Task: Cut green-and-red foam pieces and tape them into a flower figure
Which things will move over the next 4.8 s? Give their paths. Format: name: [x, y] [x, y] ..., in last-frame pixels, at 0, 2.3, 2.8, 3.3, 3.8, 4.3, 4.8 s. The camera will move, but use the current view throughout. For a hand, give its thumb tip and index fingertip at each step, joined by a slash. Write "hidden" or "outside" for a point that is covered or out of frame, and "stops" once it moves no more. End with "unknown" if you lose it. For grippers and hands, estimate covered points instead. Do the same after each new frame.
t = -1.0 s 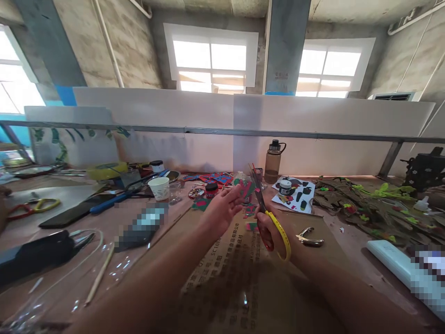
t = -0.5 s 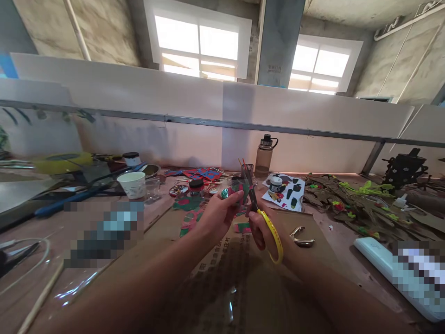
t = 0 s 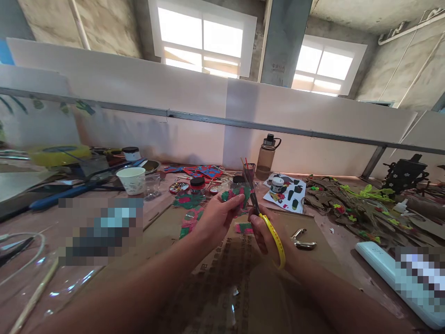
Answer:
green-and-red foam piece: [236, 193] [228, 195] [228, 195] [228, 196] [225, 193] [223, 189] [225, 187]
left hand: [247, 196]/[239, 194] [243, 195]/[234, 194] [242, 197]/[233, 196] [243, 197]/[234, 196] [241, 195]/[232, 197] [239, 193]/[233, 193] [238, 191]/[232, 193]

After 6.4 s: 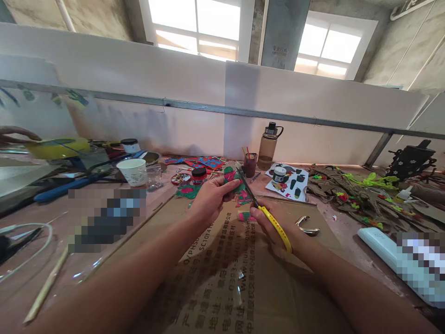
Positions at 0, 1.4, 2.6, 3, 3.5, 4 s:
green-and-red foam piece: [229, 176] [233, 179] [235, 181] [237, 181] stops

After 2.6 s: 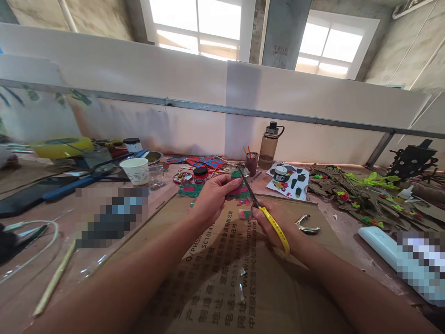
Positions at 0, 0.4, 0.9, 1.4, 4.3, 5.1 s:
green-and-red foam piece: [237, 180] [239, 180] [241, 182] [241, 183] [234, 196] [232, 196]

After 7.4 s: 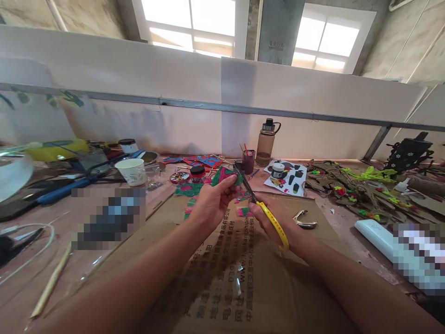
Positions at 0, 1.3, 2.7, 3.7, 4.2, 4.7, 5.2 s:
scissors with yellow and red handles: [261, 207] [261, 207] [260, 208] [262, 208] [262, 208] [264, 207] [275, 262]
right hand: [245, 204]/[246, 209] [247, 207]/[248, 215] [248, 206]/[248, 214] [247, 206]/[250, 215] [249, 205]/[251, 214] [253, 205]/[254, 216] [275, 274]/[264, 249]

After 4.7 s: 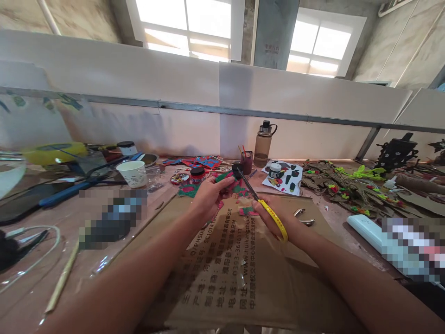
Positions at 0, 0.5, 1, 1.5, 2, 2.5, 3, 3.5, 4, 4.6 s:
scissors with yellow and red handles: [263, 204] [274, 254] [282, 263] [286, 262] [286, 262] [286, 262] [281, 260] [290, 249] [271, 203] [263, 205]
green-and-red foam piece: [225, 180] [220, 179] [230, 182] [232, 183] [229, 185] [238, 187] [234, 185] [229, 180] [230, 182] [230, 185]
left hand: [237, 179]/[230, 179] [232, 180]/[226, 177] [238, 186]/[234, 187] [241, 185]/[236, 184] [236, 183]/[233, 183] [243, 188]/[243, 186] [242, 184]/[239, 184] [236, 181]/[233, 181] [241, 180]/[234, 183] [243, 183]/[235, 187]
right hand: [252, 203]/[253, 213] [273, 265]/[263, 243] [299, 293]/[275, 249] [259, 239]/[241, 238] [284, 187]/[281, 190] unknown

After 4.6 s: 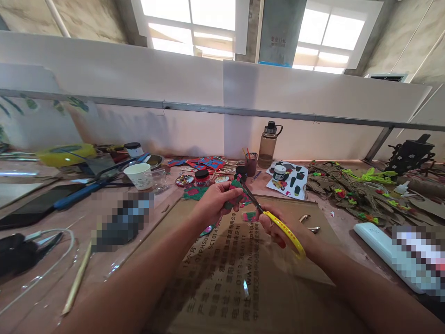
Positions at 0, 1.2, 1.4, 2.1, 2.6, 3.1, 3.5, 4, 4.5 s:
scissors with yellow and red handles: [267, 215] [267, 216] [267, 216] [268, 219] [268, 220] [274, 224] [271, 275] [280, 289] [318, 256]
green-and-red foam piece: [234, 193] [237, 195] [237, 195] [238, 195] [239, 195] [220, 182] [209, 211] stops
left hand: [247, 192]/[239, 195] [248, 193]/[241, 197] [248, 193]/[240, 196] [249, 194]/[242, 197] [251, 195]/[243, 198] [231, 181]/[228, 182] [222, 181]/[216, 180] [210, 205]/[205, 200] outside/[282, 329]
right hand: [255, 218]/[252, 221] [253, 219]/[254, 226] [253, 219]/[255, 227] [254, 219]/[260, 229] [255, 220]/[263, 231] [259, 230]/[266, 233] [273, 285]/[268, 281] [288, 295]/[274, 289] [321, 261]/[305, 245]

